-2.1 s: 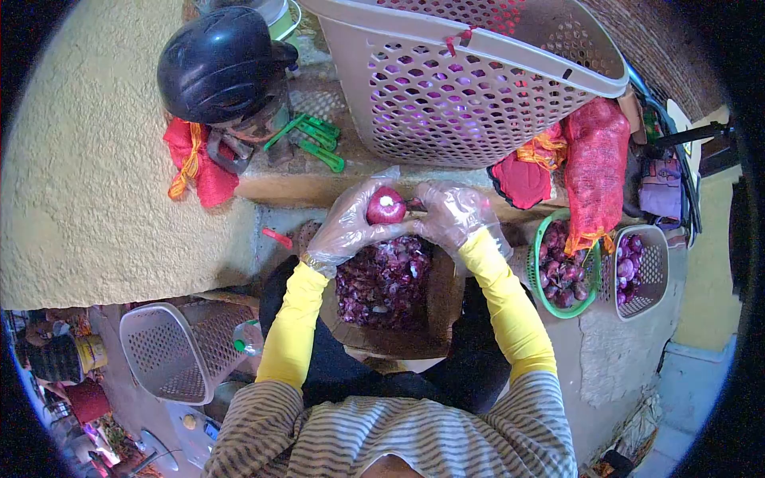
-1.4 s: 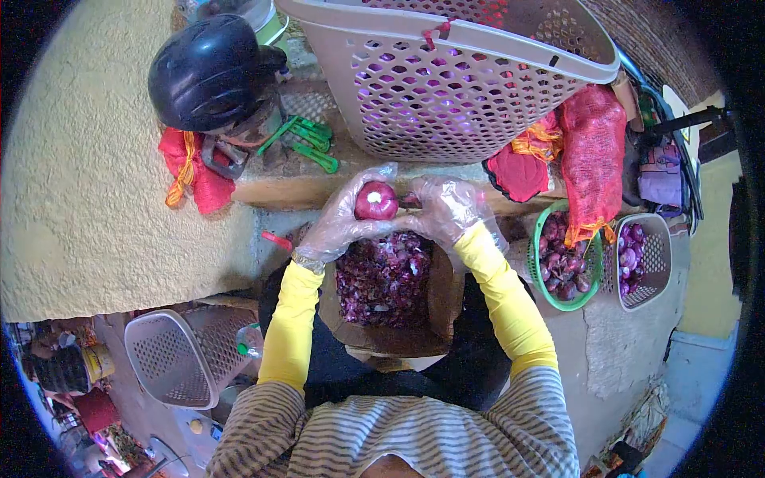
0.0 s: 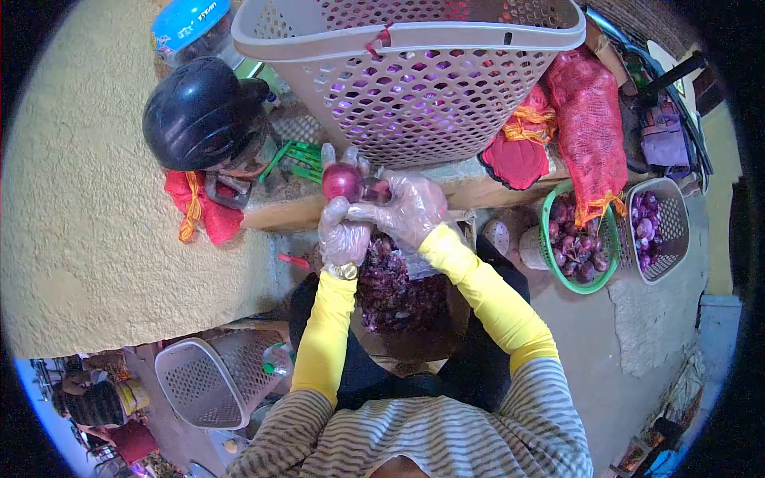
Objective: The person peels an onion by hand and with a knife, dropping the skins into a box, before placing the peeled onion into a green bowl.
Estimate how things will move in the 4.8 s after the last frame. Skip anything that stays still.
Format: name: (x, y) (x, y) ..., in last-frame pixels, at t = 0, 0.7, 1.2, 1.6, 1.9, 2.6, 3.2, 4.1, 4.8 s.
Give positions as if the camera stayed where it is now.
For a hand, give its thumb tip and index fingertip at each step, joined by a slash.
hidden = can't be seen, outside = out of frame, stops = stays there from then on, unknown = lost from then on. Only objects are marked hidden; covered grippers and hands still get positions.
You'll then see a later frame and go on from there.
left hand: (341, 204)/(331, 152) (324, 199)/(333, 159) (316, 196)/(337, 156) (352, 196)/(327, 157) (366, 197)/(328, 159) (369, 197)/(328, 160) (367, 196)/(329, 159) (358, 196)/(328, 157) (332, 187)/(350, 161)
right hand: (350, 215)/(383, 196) (348, 214)/(381, 192) (350, 212)/(384, 192) (360, 203)/(393, 183) (363, 204)/(391, 185) (365, 205)/(387, 186) (363, 205)/(387, 185) (363, 203)/(387, 183) (353, 210)/(384, 187)

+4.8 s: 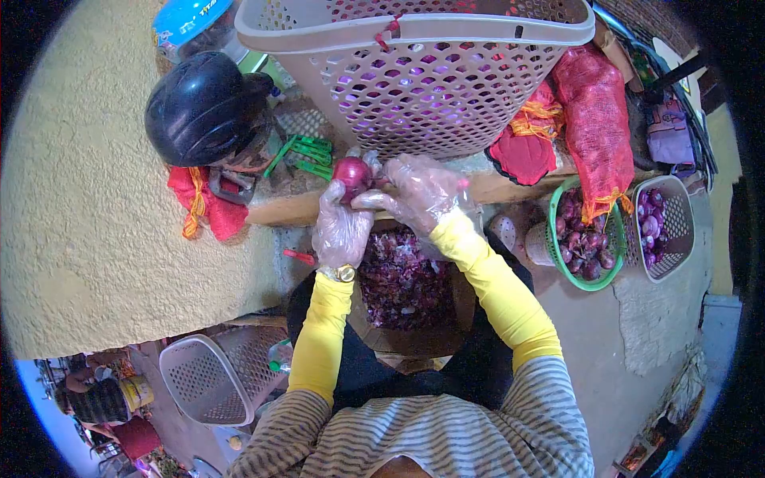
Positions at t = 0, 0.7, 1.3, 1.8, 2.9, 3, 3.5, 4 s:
left hand: (339, 182)/(357, 155) (323, 183)/(358, 166) (330, 182)/(355, 153) (336, 186)/(348, 151) (345, 185)/(333, 149) (343, 184)/(334, 148) stops

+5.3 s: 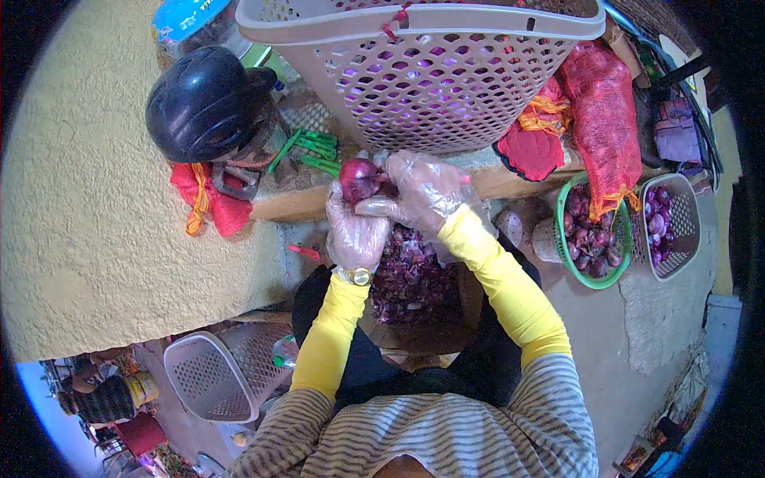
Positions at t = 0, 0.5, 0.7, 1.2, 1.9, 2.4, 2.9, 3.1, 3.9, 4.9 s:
left hand: (330, 181)/(361, 162) (327, 183)/(359, 162) (332, 181)/(363, 159) (337, 181)/(363, 159) (337, 182)/(365, 159) (332, 183)/(365, 162) (326, 180)/(367, 160) (325, 180)/(366, 159) (325, 183)/(356, 162) (312, 174)/(340, 151)
right hand: (365, 211)/(389, 175) (368, 208)/(399, 177) (368, 207)/(398, 176) (364, 209)/(393, 177) (364, 209)/(393, 175) (365, 210)/(391, 174) (368, 206)/(382, 170) (368, 205)/(382, 172) (365, 200)/(396, 190) (371, 208)/(402, 191)

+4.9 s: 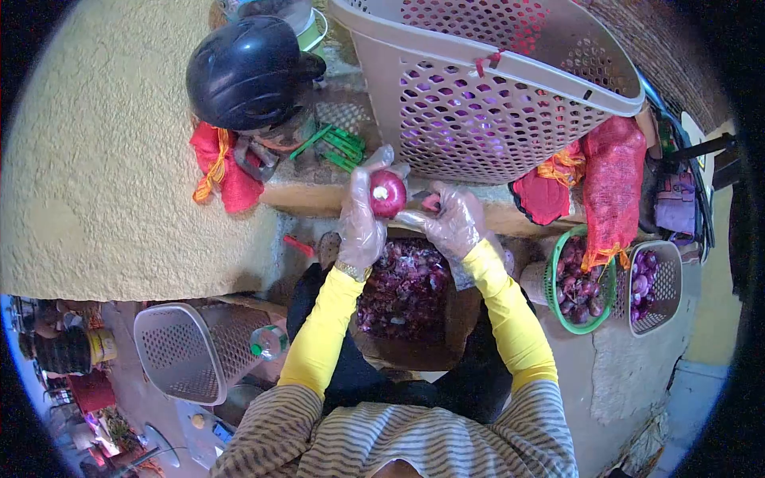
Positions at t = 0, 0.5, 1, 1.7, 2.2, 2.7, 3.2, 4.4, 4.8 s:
small knife with pink handle: (429, 201) (420, 209) (419, 211) (418, 212) (417, 220) (417, 214) stops
left hand: (357, 171)/(384, 156) (355, 175)/(391, 172) (355, 174)/(391, 178) (361, 173)/(395, 179) (357, 172)/(395, 181) (360, 173)/(396, 183) (362, 174)/(398, 185) (362, 174)/(394, 180) (361, 174)/(395, 187)
right hand: (401, 218)/(431, 208) (393, 230)/(425, 214) (391, 227)/(421, 214) (394, 224)/(420, 219) (396, 233)/(420, 227) (394, 236)/(421, 216) (396, 232)/(425, 218) (394, 240)/(423, 220) (393, 238)/(423, 217)

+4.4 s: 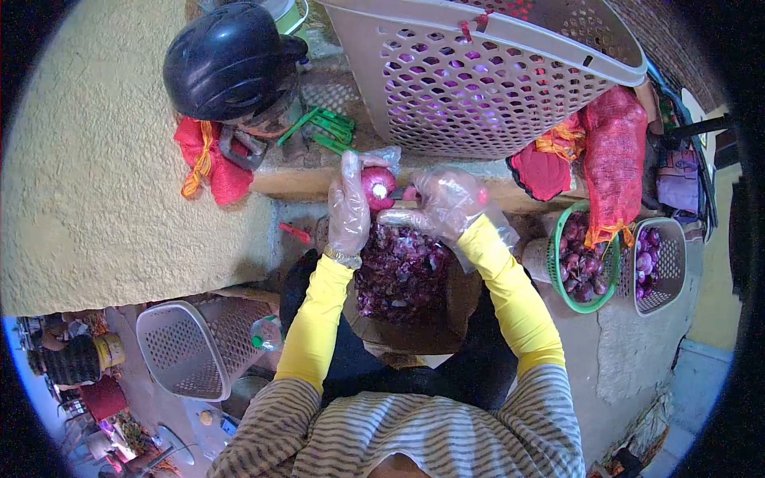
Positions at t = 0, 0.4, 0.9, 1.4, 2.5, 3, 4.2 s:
red onion: (377, 188) (377, 188) (377, 188) (378, 189) (378, 192) (386, 192) (357, 189)
small knife with pink handle: (409, 194) (409, 194) (409, 194) (410, 197) (411, 192) (422, 185) (408, 249)
left hand: (346, 155)/(383, 159) (346, 154)/(385, 167) (346, 156)/(383, 163) (349, 155)/(385, 165) (344, 157)/(384, 168) (363, 162)/(390, 169) (337, 176)/(354, 166)
right hand: (386, 222)/(417, 199) (385, 221)/(416, 197) (384, 220)/(417, 199) (385, 209)/(416, 207) (390, 217)/(411, 193) (396, 201)/(404, 197) (403, 268)/(414, 252)

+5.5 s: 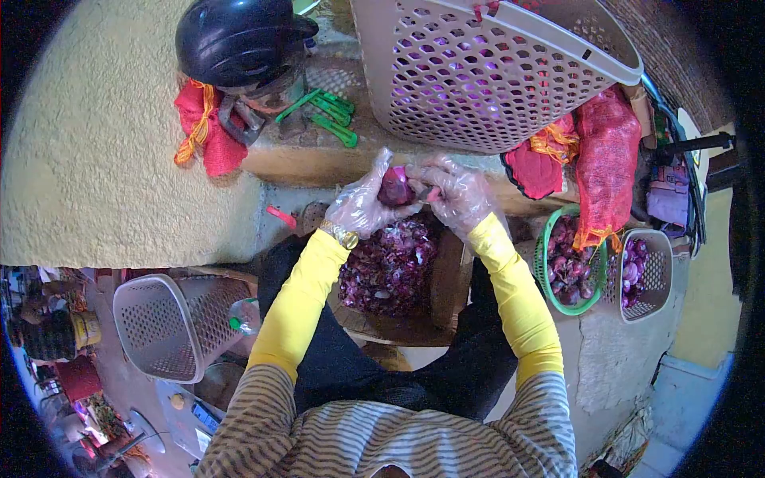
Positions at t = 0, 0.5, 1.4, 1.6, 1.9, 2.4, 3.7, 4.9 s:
red onion: (396, 185) (391, 180) (374, 165) (371, 162) (365, 161) (366, 166) (358, 171) (362, 171)
small knife with pink handle: (432, 194) (434, 188) (405, 174) (399, 171) (394, 170) hidden (402, 178) (386, 195)
left hand: (379, 151)/(409, 164) (373, 150)/(394, 153) (345, 143)/(372, 128) (339, 143)/(366, 126) (333, 141)/(357, 126) (336, 140)/(361, 129) (324, 135)/(348, 147) (326, 133)/(348, 147)
right hand: (424, 194)/(411, 174) (412, 197)/(421, 176) (378, 190)/(411, 177) (372, 183)/(404, 173) (372, 175)/(396, 174) (376, 172)/(368, 182) (371, 199)/(411, 201) (368, 202)/(386, 203)

